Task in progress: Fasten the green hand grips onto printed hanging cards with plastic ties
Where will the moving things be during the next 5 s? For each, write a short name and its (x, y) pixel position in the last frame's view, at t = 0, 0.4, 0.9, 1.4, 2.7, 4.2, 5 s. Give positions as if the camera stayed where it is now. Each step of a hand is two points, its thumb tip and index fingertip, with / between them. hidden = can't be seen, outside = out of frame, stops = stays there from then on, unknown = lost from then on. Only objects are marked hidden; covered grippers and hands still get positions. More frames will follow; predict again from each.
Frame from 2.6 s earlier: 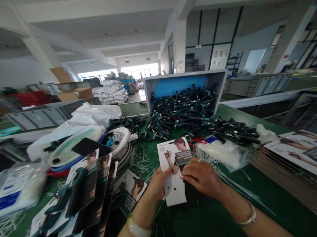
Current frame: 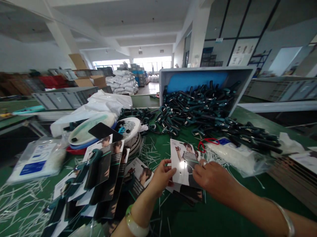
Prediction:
printed hanging card: (186, 163) (188, 164) (195, 157) (199, 155) (182, 158) (186, 163) (184, 165)
green hand grip: hidden hidden hidden hidden hidden (201, 121) (184, 170)
white plastic zip tie: (194, 170) (190, 174) (195, 169) (204, 170) (176, 166) hidden hidden
left hand: (178, 168)/(173, 163) (185, 173)/(182, 172) (194, 169)/(194, 166) (204, 163)/(200, 165) (172, 161)/(173, 163) (179, 175)/(177, 162) (171, 173)/(172, 157)
right hand: (200, 173)/(198, 177) (199, 179)/(190, 174) (199, 178)/(198, 168) (209, 169)/(205, 165) (185, 177)/(182, 169) (200, 115)/(202, 118) (187, 182)/(186, 168)

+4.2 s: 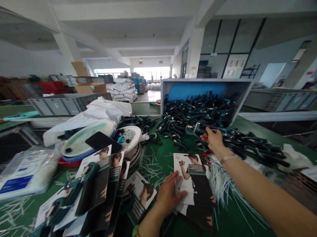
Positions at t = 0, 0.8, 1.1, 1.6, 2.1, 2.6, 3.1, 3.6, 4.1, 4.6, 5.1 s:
green hand grip: (204, 131) (189, 187) (188, 180) (192, 182) (191, 181) (191, 181) (191, 180) (191, 183) (189, 178) (188, 179) (188, 184)
left hand: (185, 193)/(181, 177) (175, 190)/(176, 171) (177, 172)/(176, 163) (192, 172)/(195, 172) (190, 174)/(194, 173) (189, 174)/(195, 173) (191, 175)/(193, 173) (191, 172)/(195, 175) (185, 179)/(186, 175) (192, 179)/(189, 174) (173, 188)/(172, 186)
right hand: (203, 125)/(205, 128) (195, 203)/(193, 186) (199, 189)/(193, 184) (194, 178)/(191, 180) (193, 177)/(192, 182) (192, 177)/(192, 182) (191, 176)/(193, 182) (191, 176)/(188, 177) (193, 185)/(191, 189) (195, 191)/(193, 195) (190, 197)/(188, 197)

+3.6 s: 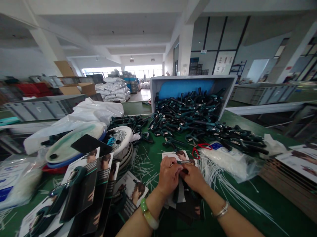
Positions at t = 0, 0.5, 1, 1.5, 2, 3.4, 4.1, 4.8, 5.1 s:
white plastic zip tie: hidden hidden hidden (168, 184) (171, 182) (169, 183) (175, 190) hidden hidden
left hand: (180, 167)/(184, 169) (175, 174)/(177, 170) (181, 174)/(180, 169) (164, 184)/(163, 182) (165, 185)/(171, 182) (168, 189)/(170, 181) (173, 186)/(170, 181) (172, 185)/(169, 184) (175, 184)/(175, 180)
right hand: (181, 171)/(179, 172) (182, 179)/(180, 183) (184, 184)/(183, 189) (179, 191)/(177, 191) (174, 183)/(173, 185) (178, 173)/(174, 175) (179, 192)/(178, 197) (203, 147)/(200, 146) (212, 148)/(206, 144)

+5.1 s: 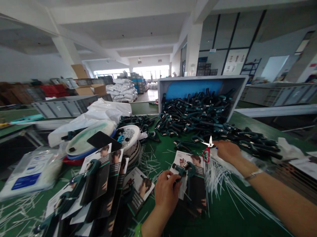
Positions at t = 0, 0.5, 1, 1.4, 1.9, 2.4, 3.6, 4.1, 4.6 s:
red-handled scissors: (208, 150) (199, 188) (202, 196) (203, 185) (199, 184) (206, 190) (210, 160) (211, 162) (212, 164)
left hand: (180, 182)/(180, 177) (183, 180)/(184, 183) (182, 179)/(183, 183) (182, 179)/(183, 183) (184, 181)/(185, 183) (170, 171)/(169, 170) (175, 184)/(174, 178) unknown
right hand: (219, 149)/(212, 145) (205, 188)/(198, 174) (209, 193)/(199, 181) (211, 190)/(200, 178) (203, 183)/(194, 175) (206, 191)/(198, 185) (204, 165)/(202, 161) (198, 161)/(198, 164) (208, 180)/(206, 181)

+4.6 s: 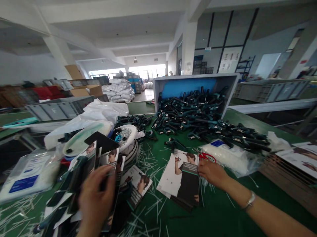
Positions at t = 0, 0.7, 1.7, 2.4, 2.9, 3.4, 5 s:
printed hanging card: (182, 178) (185, 178) (190, 183) (196, 192) (191, 183) (192, 192) (197, 200)
white plastic zip tie: hidden hidden hidden (208, 185) (222, 216) (210, 208) hidden
right hand: (203, 175)/(202, 175) (212, 176)/(206, 179) (222, 173)/(215, 174) (199, 167)/(203, 173) (201, 196)/(208, 206) (193, 185)/(198, 195) unknown

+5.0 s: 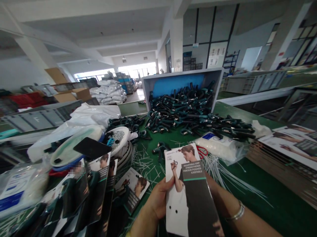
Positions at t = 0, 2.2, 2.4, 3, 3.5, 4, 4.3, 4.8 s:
printed hanging card: (190, 192) (181, 175) (184, 175) (178, 173) (179, 176) (180, 174) (179, 173) (183, 174)
white plastic zip tie: hidden hidden hidden hidden hidden (192, 176) (187, 177) (190, 183)
left hand: (176, 177)/(179, 178) (168, 170)/(171, 169) (173, 170)/(172, 162) (171, 167)/(170, 165) (173, 180)/(170, 169) (173, 180)/(172, 171) (171, 178)/(170, 169) (175, 184)/(179, 175)

